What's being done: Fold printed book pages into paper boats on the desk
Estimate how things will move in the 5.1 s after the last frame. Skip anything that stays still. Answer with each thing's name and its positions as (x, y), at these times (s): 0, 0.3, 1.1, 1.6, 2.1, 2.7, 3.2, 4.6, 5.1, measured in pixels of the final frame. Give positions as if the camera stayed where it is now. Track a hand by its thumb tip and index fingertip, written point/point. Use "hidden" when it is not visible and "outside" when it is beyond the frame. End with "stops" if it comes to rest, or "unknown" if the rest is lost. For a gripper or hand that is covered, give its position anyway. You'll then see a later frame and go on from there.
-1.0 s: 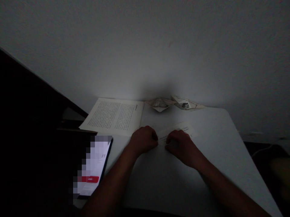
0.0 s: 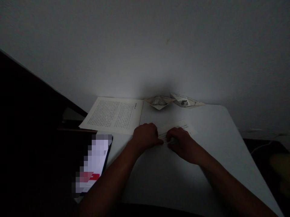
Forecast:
partly folded printed book page: (170, 129) (170, 129) (181, 136) (181, 138) (178, 142) (172, 147) (174, 148) (170, 150) (170, 152)
left hand: (162, 143)/(157, 138) (157, 140)/(156, 138) (183, 133)/(181, 128) (180, 136)/(174, 134) (179, 135)/(178, 120) (183, 134)/(178, 134) (182, 132)/(179, 133) (183, 136)/(179, 138) (183, 137)/(177, 140)
right hand: (172, 145)/(169, 142) (172, 145)/(169, 142) (202, 120)/(201, 119) (197, 126)/(192, 121) (189, 129)/(191, 120) (191, 127)/(189, 122) (187, 133)/(183, 128) (182, 136)/(182, 135) (182, 134)/(183, 134)

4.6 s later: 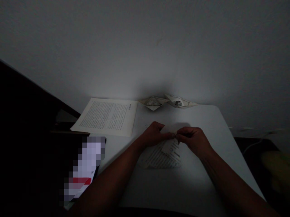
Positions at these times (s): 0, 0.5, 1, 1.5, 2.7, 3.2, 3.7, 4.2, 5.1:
partly folded printed book page: (163, 151) (163, 154) (164, 153) (166, 152) (168, 149) (167, 140) (176, 136) (169, 129) (169, 128)
left hand: (175, 137)/(172, 139) (175, 138)/(170, 142) (175, 134)/(172, 138) (177, 134)/(172, 137) (173, 129)/(168, 132) (166, 121)/(162, 124) (164, 127)/(164, 123) (158, 126)/(156, 122) (164, 141)/(166, 131)
right hand: (174, 137)/(175, 136) (174, 135)/(175, 135) (175, 132)/(175, 133) (176, 133)/(177, 133) (176, 132)/(175, 134) (179, 131)/(178, 127) (187, 124)/(190, 118) (178, 143)/(178, 131) (184, 140)/(177, 135)

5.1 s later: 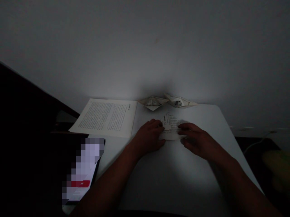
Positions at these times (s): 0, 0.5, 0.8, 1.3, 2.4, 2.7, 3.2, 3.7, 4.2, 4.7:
left hand: (164, 142)/(166, 132) (163, 137)/(163, 132) (161, 135)/(163, 132) (159, 133)/(162, 129) (157, 126)/(159, 123) (156, 127)/(159, 124) (155, 127)/(158, 123) (155, 126)/(158, 123) (171, 131)/(167, 130) (170, 130)/(167, 128)
right hand: (184, 141)/(177, 135) (184, 136)/(180, 135) (184, 137)/(181, 135) (183, 136)/(182, 134) (179, 129)/(179, 128) stops

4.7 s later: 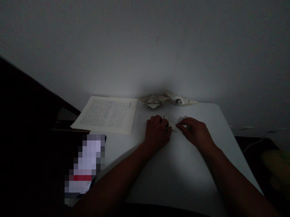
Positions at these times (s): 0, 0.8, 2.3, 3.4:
left hand: (170, 128)/(167, 126) (166, 133)/(165, 130) (161, 126)/(161, 126) (159, 125)/(160, 125)
right hand: (178, 126)/(178, 126) (172, 135)/(169, 133) (176, 128)/(176, 129) (183, 123)/(181, 119)

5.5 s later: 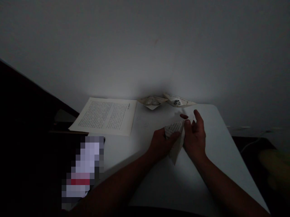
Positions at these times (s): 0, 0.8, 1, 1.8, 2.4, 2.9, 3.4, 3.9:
partly folded printed book page: (175, 134) (169, 124) stops
left hand: (180, 133)/(178, 133) (171, 128)/(169, 126) (171, 127)/(168, 127) (172, 128)/(169, 128) (172, 129)/(169, 129) (172, 129)/(169, 129) (171, 127)/(167, 127) (170, 127)/(167, 126)

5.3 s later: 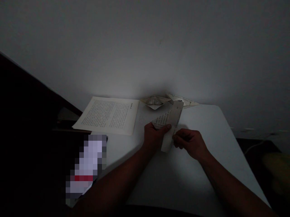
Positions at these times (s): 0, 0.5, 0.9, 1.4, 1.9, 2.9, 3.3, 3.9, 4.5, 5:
partly folded printed book page: (169, 122) (167, 122) (167, 122) (167, 122) (166, 121) (162, 119) (161, 118) (160, 117) (160, 118) (170, 124)
left hand: (171, 126)/(168, 125) (169, 125)/(167, 125) (170, 125)/(167, 124) (169, 125)/(167, 124) (169, 124)/(166, 123) (165, 120)/(163, 120) (164, 119)/(162, 117) (164, 119)/(161, 117) (163, 119)/(160, 118) (171, 126)/(168, 126)
right hand: (172, 137)/(174, 141) (173, 136)/(173, 141) (172, 136)/(174, 142) (170, 139)/(174, 145) (170, 139)/(175, 148) (166, 143)/(170, 151) (165, 144)/(169, 153) (176, 135)/(181, 147) (174, 138)/(180, 147) (176, 134)/(176, 140)

